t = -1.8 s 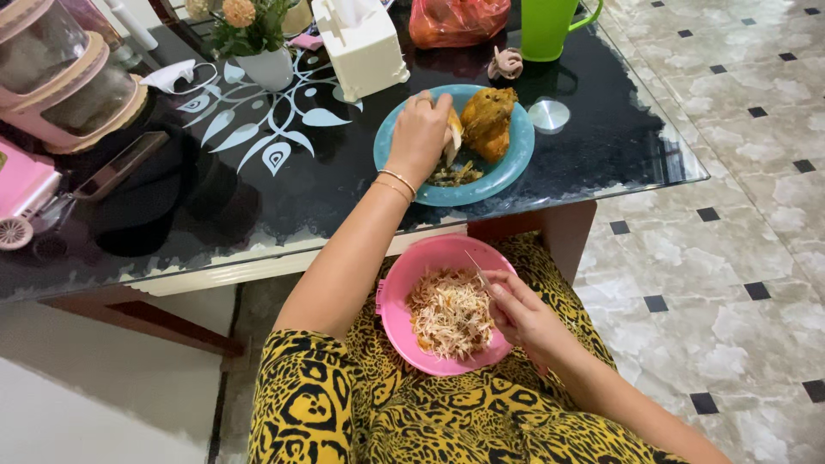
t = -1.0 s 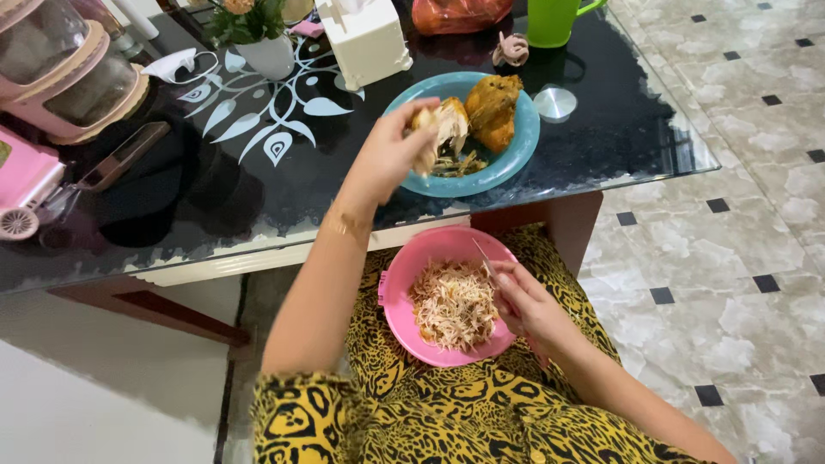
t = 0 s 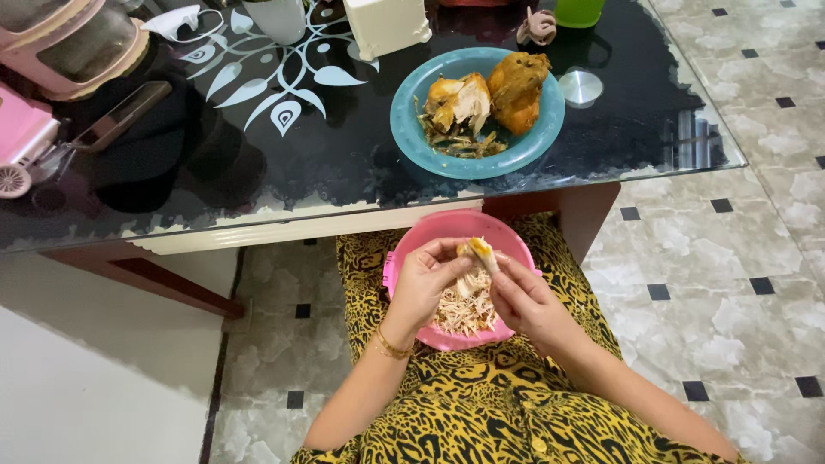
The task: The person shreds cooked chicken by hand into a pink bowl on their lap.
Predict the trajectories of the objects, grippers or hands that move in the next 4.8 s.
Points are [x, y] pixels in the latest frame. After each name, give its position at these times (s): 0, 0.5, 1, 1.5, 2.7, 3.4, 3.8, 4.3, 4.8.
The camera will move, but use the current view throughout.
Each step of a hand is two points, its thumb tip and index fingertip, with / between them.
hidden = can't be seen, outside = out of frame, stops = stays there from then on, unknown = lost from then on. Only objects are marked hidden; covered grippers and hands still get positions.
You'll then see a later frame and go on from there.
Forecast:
small knife with pink handle: [500, 284] [495, 299] [491, 292] [505, 274] [490, 285] [494, 281] [480, 288] [481, 287] [493, 278]
small piece of cooked chicken: [480, 254] [460, 264] [456, 259] [437, 254] [436, 259] [433, 259] [439, 265] [444, 271] [445, 277]
left hand: [465, 260]/[469, 244] [465, 271]/[473, 261] [462, 264]/[467, 260] [437, 255]/[444, 244] [452, 262]/[440, 249] [449, 265]/[442, 252] [452, 269]/[450, 260] [461, 273]/[458, 277] [459, 276]/[462, 279]
right hand: [501, 279]/[487, 259] [495, 275]/[476, 278] [486, 285]/[470, 257] [511, 268]/[496, 242] [488, 276]/[471, 252] [496, 272]/[481, 249] [479, 286]/[461, 267] [480, 279]/[463, 260] [486, 270]/[474, 257]

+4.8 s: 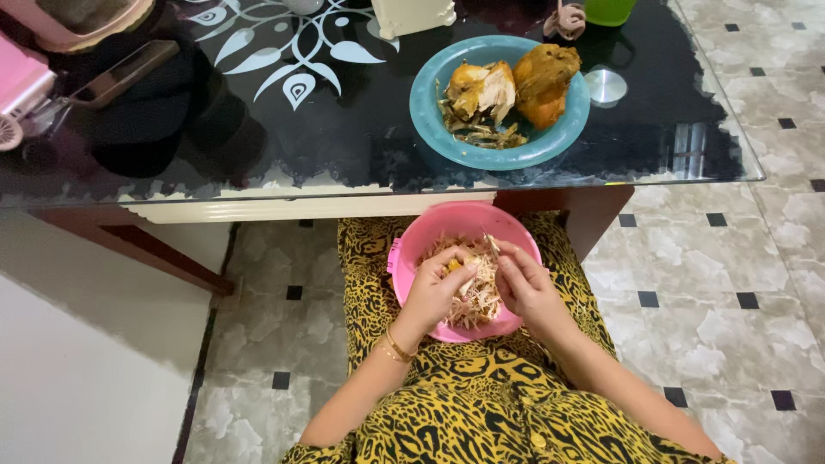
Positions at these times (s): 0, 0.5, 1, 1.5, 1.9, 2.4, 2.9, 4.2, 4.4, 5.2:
small knife with pink handle: [507, 271] [496, 277] [499, 271] [495, 274] [507, 267] [489, 285] [502, 267] [500, 269] [485, 278] [500, 264]
small piece of cooked chicken: [459, 266] [465, 266] [450, 253] [451, 255] [444, 253] [453, 256] [443, 258] [442, 262] stops
left hand: [474, 266]/[476, 270] [481, 275]/[483, 274] [460, 257]/[464, 253] [465, 259]/[468, 253] [459, 256]/[462, 254] [464, 261]/[461, 259] [466, 263]/[446, 243] [464, 261]/[452, 260] stops
right hand: [501, 262]/[488, 248] [498, 275]/[482, 259] [504, 271]/[490, 256] [497, 272]/[484, 255] [509, 265]/[499, 248] [490, 282]/[473, 260] [506, 262]/[494, 246] [498, 268]/[483, 248] [490, 281]/[474, 260] [501, 265]/[486, 250]

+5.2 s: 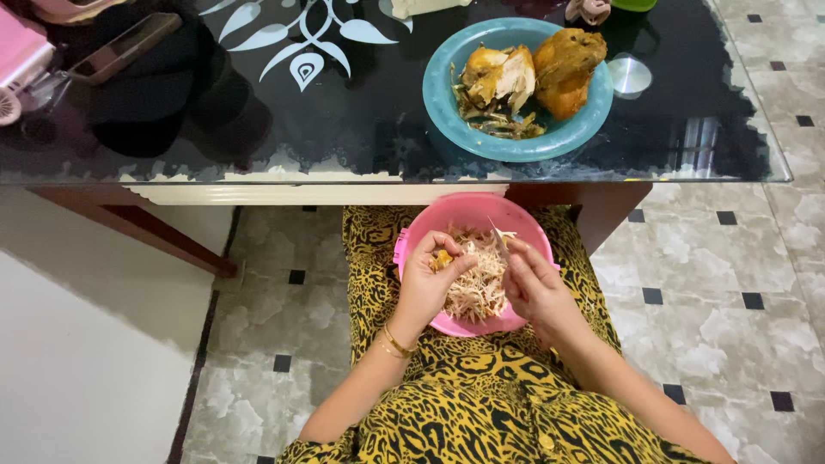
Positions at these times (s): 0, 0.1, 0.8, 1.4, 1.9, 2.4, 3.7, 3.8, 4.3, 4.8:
small knife with pink handle: [509, 262] [497, 277] [492, 281] [506, 273] [492, 284] [505, 269] [512, 265] [513, 265] [502, 279] [493, 281]
left hand: [473, 261]/[459, 255] [473, 261]/[460, 255] [473, 266]/[459, 254] [468, 264]/[454, 256] [471, 262]/[455, 255] [473, 261]/[457, 256] [463, 261]/[457, 258] [464, 263]/[462, 266] [472, 263]/[473, 264] [474, 264]/[476, 263]
right hand: [510, 263]/[495, 247] [505, 273]/[487, 254] [498, 279]/[477, 257] [503, 271]/[484, 248] [499, 275]/[480, 252] [509, 269]/[493, 249] [515, 265]/[500, 247] [514, 265]/[499, 249] [507, 273]/[489, 254] [495, 282]/[478, 256]

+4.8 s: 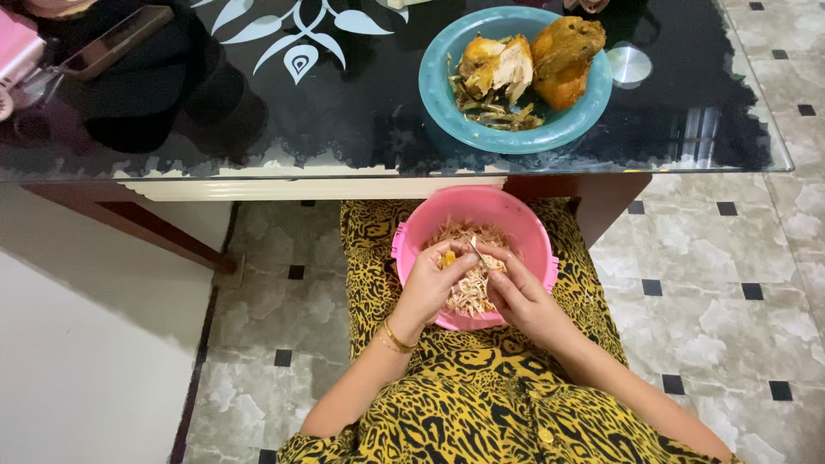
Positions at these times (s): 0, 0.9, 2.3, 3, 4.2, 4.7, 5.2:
small knife with pink handle: [491, 275] [494, 277] [502, 264] [493, 268] [514, 261] [514, 260] [494, 274]
small piece of cooked chicken: [451, 258] [449, 258] [460, 245] [457, 239] [446, 242] [449, 247] [451, 248]
left hand: [471, 258]/[473, 256] [472, 258]/[476, 254] [467, 255]/[462, 241] [464, 245]/[460, 234] [458, 246]/[449, 237] [464, 252]/[457, 245] [467, 252]/[461, 242]
right hand: [493, 276]/[476, 249] [501, 266]/[481, 247] [499, 264]/[484, 237] [498, 267]/[484, 239] [523, 257]/[505, 232] [512, 260]/[497, 232] [497, 270]/[478, 247]

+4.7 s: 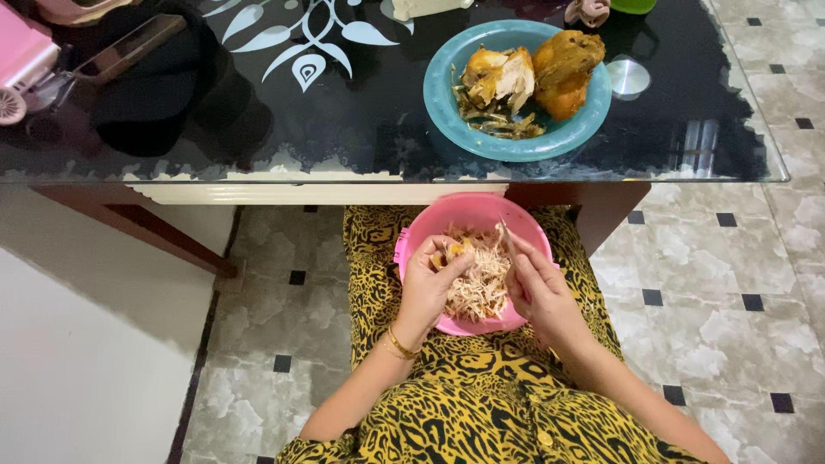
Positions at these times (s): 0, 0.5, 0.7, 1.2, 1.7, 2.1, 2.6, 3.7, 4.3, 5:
small knife with pink handle: [516, 266] [496, 279] [506, 277] [491, 277] [489, 275] [504, 267] [493, 281] [495, 277] [501, 265] [500, 264]
right hand: [514, 265]/[499, 238] [499, 275]/[480, 252] [511, 268]/[494, 243] [495, 274]/[478, 250] [495, 273]/[476, 252] [507, 265]/[489, 245] [499, 276]/[480, 251] [494, 275]/[478, 249] [500, 268]/[487, 242] [501, 265]/[485, 243]

